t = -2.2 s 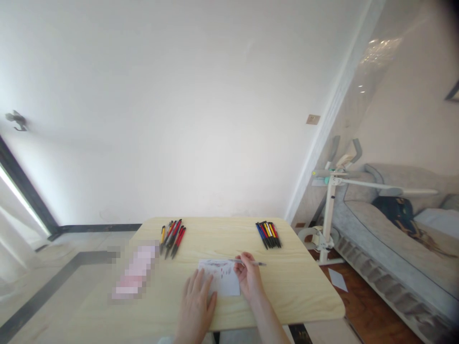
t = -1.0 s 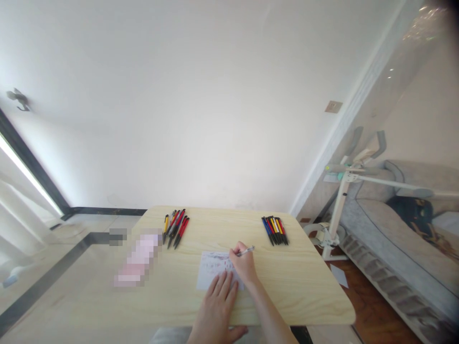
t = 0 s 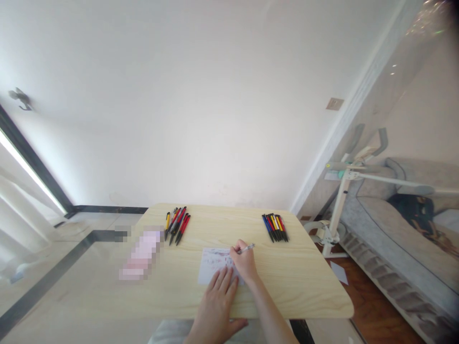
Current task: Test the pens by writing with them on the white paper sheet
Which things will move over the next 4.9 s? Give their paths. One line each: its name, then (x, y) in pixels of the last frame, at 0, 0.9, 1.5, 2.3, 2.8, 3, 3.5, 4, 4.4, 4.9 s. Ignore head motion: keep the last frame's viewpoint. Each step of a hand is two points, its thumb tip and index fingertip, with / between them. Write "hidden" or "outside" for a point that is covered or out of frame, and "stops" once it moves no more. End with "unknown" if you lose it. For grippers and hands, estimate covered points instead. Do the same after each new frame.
clear gel pen: (244, 249) (244, 250) (245, 250) (258, 245) (255, 243) (253, 243) (251, 250) (255, 252) stops
left hand: (242, 328)/(241, 278) (242, 328)/(241, 279) (242, 329)/(241, 279) (242, 327)/(241, 280) (242, 326)/(241, 279) (241, 327)/(242, 280) (240, 327)/(242, 280) (239, 327)/(242, 280) (241, 327)/(243, 281) (242, 326)/(241, 292)
right hand: (233, 249)/(236, 255) (233, 249)/(235, 254) (233, 246)/(237, 253) (244, 237)/(250, 238) (260, 233)/(247, 237) (255, 232)/(245, 232) (247, 239)/(252, 225) (252, 239)/(253, 228) (252, 239)/(252, 230) (251, 240)/(251, 231)

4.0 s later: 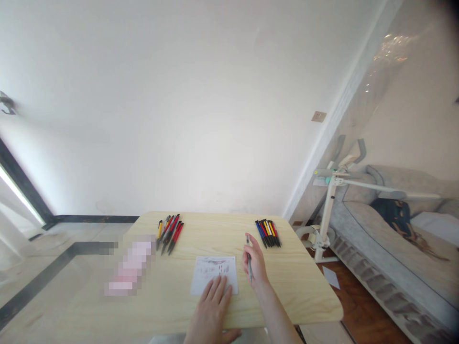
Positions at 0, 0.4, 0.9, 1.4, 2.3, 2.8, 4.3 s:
clear gel pen: (249, 259) (249, 260) (248, 261) (246, 264) (250, 263) (255, 255) (254, 246)
left hand: (233, 339)/(236, 288) (235, 338)/(237, 289) (236, 337)/(235, 301) (236, 338)/(235, 300) (235, 333)/(231, 299) (234, 329)/(231, 299) (234, 325)/(231, 300)
right hand: (245, 245)/(247, 234) (246, 245)/(245, 236) (245, 246)/(245, 238) (241, 249)/(239, 241) (244, 253)/(243, 246) (249, 246)/(249, 251) (256, 246)/(258, 242)

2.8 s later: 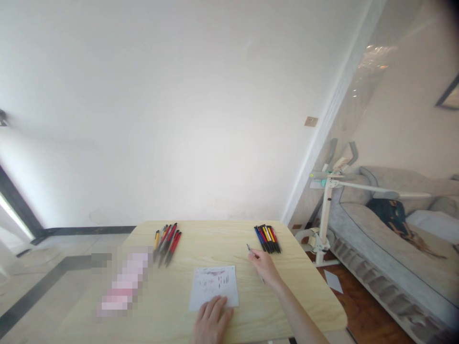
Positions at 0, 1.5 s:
clear gel pen: (255, 263) (254, 253)
right hand: (249, 254)/(249, 259) (256, 254)/(258, 249)

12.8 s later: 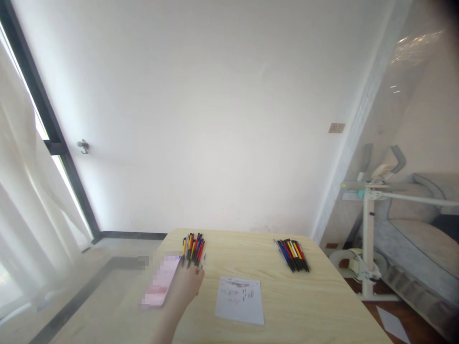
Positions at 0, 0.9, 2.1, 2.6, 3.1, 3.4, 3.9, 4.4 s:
clear gel pen: (203, 262) (217, 287) (228, 304) (228, 311) (228, 311) (228, 312) (229, 308) (230, 309)
left hand: (200, 271)/(200, 282) (226, 287)/(226, 296) (232, 296)/(235, 323) unknown

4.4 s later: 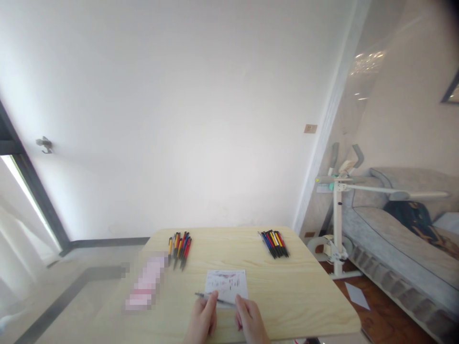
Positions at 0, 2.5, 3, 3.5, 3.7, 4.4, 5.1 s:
right hand: (237, 296)/(238, 324) (240, 291)/(241, 319) (240, 292)/(241, 319) (244, 289)/(242, 316) (245, 289)/(242, 318) (241, 293)/(242, 320) (239, 295)/(241, 321)

